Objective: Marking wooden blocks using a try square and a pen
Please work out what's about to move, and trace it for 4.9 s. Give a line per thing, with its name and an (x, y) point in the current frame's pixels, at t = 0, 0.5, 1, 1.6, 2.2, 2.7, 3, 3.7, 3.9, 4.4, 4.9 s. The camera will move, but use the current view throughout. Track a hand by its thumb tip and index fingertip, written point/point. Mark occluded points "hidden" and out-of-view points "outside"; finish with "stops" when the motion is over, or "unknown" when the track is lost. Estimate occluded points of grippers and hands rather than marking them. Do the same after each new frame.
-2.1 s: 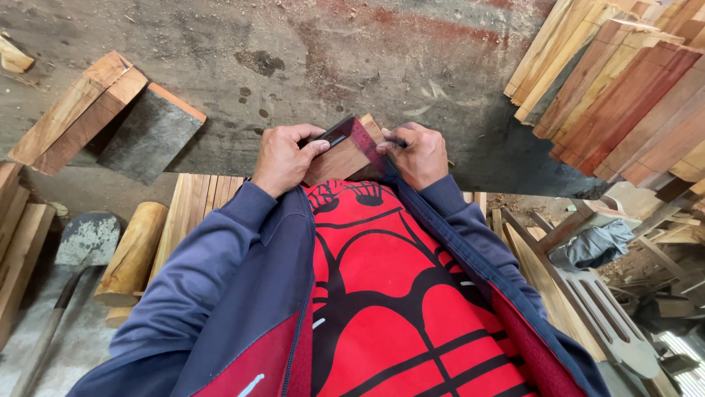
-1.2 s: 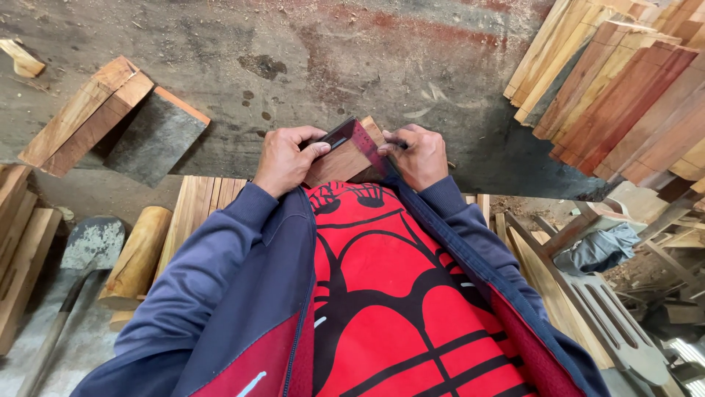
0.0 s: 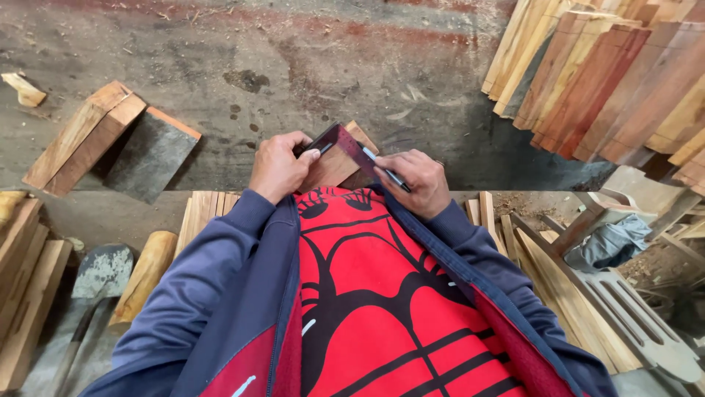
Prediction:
steel try square with black handle: (354, 150) (357, 151) (356, 157) (474, 166) (348, 144) (348, 130) (348, 130) (348, 131) (350, 134) (350, 135) (352, 140)
black and silver pen: (387, 170) (409, 185) (383, 146) (384, 167) (386, 187) (380, 183) (381, 183) (385, 184) (415, 187) (400, 189) (384, 192)
reddish-brown wooden block: (336, 161) (337, 159) (334, 166) (348, 194) (340, 172) (333, 162) (335, 161) (335, 161) (336, 164) stops
left hand: (314, 153)/(314, 146) (315, 152)/(315, 145) (316, 152)/(318, 135) (384, 227)/(352, 174) (355, 201)/(343, 167) (349, 192)/(360, 175) stops
right hand: (378, 170)/(376, 165) (402, 175)/(406, 178) (380, 146)/(379, 145) (466, 202)/(473, 202) (368, 188)/(369, 180) (363, 179)/(364, 179) (362, 180)/(362, 178) (362, 182)/(362, 178) (400, 177)/(394, 165) (390, 190)/(393, 178) (375, 185)/(369, 184)

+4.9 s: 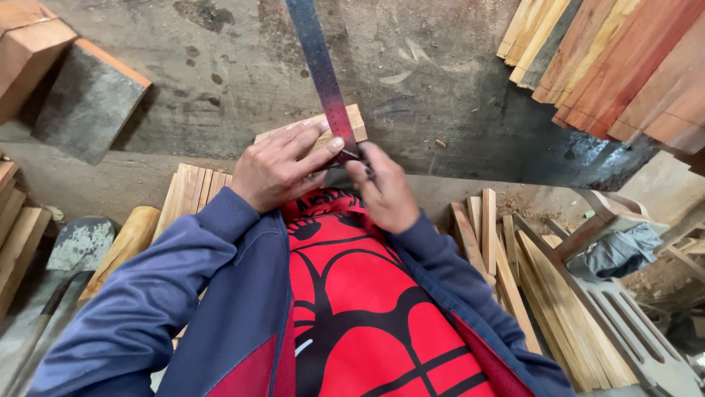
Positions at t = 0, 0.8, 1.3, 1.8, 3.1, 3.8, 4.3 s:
steel try square with black handle: (332, 99) (491, 106) (487, 118) (480, 121) (326, 108) stops
black and silver pen: (367, 168) (491, 184) (494, 192) (492, 191) (369, 112) stops
reddish-brown wooden block: (310, 131) (306, 125) (320, 135) (311, 133) (322, 120) stops
left hand: (330, 166)/(338, 145) (291, 159)/(288, 166) (306, 177)/(294, 169) (295, 176)/(273, 163) (345, 141)/(331, 117) stops
right hand: (356, 157)/(350, 157) (487, 158)/(480, 155) (487, 169)/(479, 165) (473, 172)/(477, 164) (351, 126)/(350, 126) stops

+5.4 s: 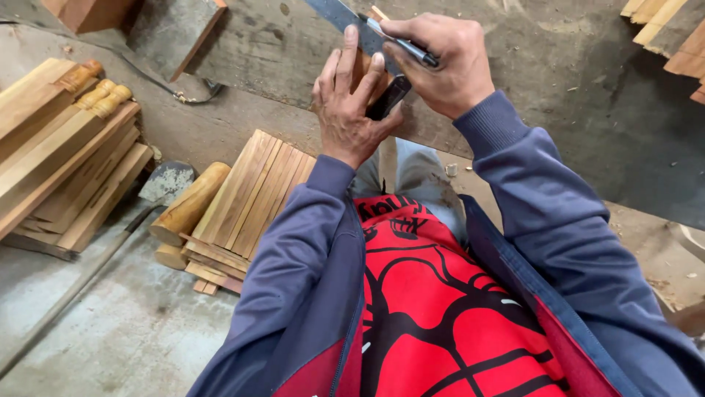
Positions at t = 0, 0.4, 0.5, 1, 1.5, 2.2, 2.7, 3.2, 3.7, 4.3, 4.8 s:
steel try square with black handle: (361, 33) (368, 38) (371, 39) (374, 40) (374, 37) (535, 207) (395, 60) (408, 71) (409, 68) stops
black and silver pen: (403, 44) (429, 55) (433, 60) (442, 76) (455, 63) (560, 347) (456, 58) stops
reddish-brown wooden block: (365, 61) (371, 61) (370, 60) (375, 59) (395, 68) (395, 63) (366, 58) (380, 76) stops
left hand: (397, 101)/(382, 59) (397, 97)/(383, 61) (397, 97)/(384, 61) (402, 97)/(384, 60) (419, 93)/(371, 55) (404, 101)/(366, 48) (342, 63)/(348, 60) (362, 57)/(363, 47) (362, 52)/(366, 40) stops
right hand: (386, 42)/(387, 28) (406, 49)/(408, 49) (418, 55)/(415, 56) (432, 71)/(431, 70) (441, 67)/(447, 54) (461, 291)/(460, 249) (421, 60)/(434, 39) (432, 62)/(441, 61) stops

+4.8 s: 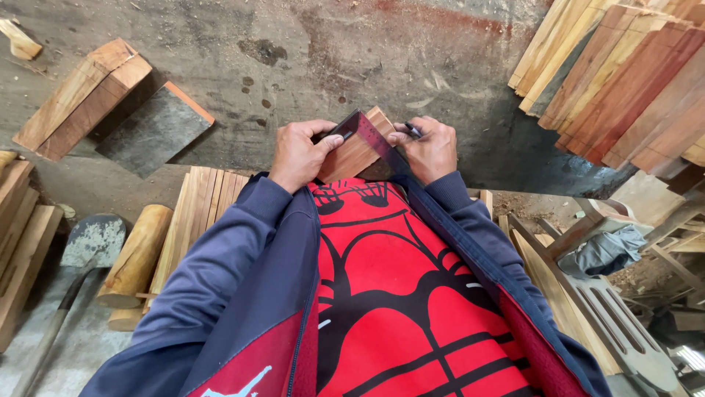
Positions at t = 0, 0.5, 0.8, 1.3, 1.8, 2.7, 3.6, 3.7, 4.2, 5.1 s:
black and silver pen: (410, 130) (421, 136) (410, 157) (428, 173) (426, 175) (410, 142) (412, 138) (412, 138) (411, 137) (428, 168)
right hand: (391, 137)/(400, 133) (412, 126)/(402, 126) (398, 154)/(398, 148) (415, 169)/(415, 166) (414, 168)/(415, 165) (402, 137)/(398, 130) (396, 137)/(395, 132) (396, 137)/(396, 132) (396, 137)/(396, 131) (418, 163)/(416, 156)

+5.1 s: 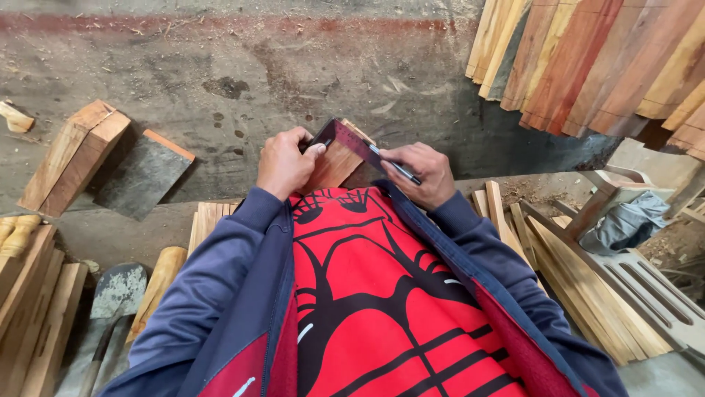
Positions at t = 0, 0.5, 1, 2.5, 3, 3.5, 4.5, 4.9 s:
steel try square with black handle: (355, 144) (357, 144) (379, 88) (432, 88) (432, 88) (432, 88) (396, 24) (465, 119)
black and silver pen: (394, 165) (406, 174) (421, 134) outside hidden hidden (413, 9) (411, 88)
reddish-brown wooden block: (335, 160) (335, 158) (336, 163) outside outside hidden hidden hidden
gray-faced wooden block: (144, 174) (144, 174) (144, 174) (144, 174) (144, 174) (144, 174) (229, 198) (275, 157)
left hand: (318, 147)/(313, 144) (318, 147)/(313, 145) (302, 101)/(313, 106) outside outside (348, 209)/(336, 199) (238, 237)/(234, 214) (289, 203)/(253, 174)
right hand: (383, 163)/(381, 156) (395, 172)/(394, 168) (415, 130)/(409, 127) outside outside (615, 187)/(649, 185) (392, 18)/(407, 15) (514, 118)/(518, 125)

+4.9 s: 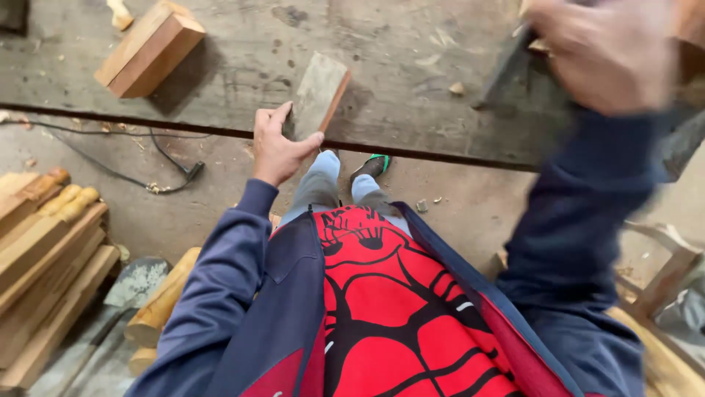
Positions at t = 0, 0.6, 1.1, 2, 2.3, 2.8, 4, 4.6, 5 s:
steel try square with black handle: (509, 64) (363, 111) (396, 100) (359, 94) (359, 95) (359, 95) (355, 81) (367, 90) (368, 92)
black and silver pen: (455, 44) (447, 140) (446, 133) (407, 120) (406, 121) (408, 120) (422, 70) (401, 95) (430, 116)
gray-faced wooden block: (316, 99) (358, 102) (367, 98) (353, 104) (352, 105) (352, 104) (351, 98) (348, 104) (350, 105)
left hand: (320, 139)/(293, 107) (359, 136)/(335, 96) (377, 116)/(348, 81) (378, 127)/(376, 96) (377, 127)/(376, 96) (375, 127)/(377, 95) (373, 132)/(372, 96) stops
right hand: (563, 23)/(567, 33) (423, 127)/(427, 127) (423, 123)/(424, 124) (389, 110)/(386, 109) (389, 109)/(386, 110) (389, 108)/(386, 112) (415, 65)/(412, 64) (394, 99)/(391, 95) (416, 100)/(429, 111)

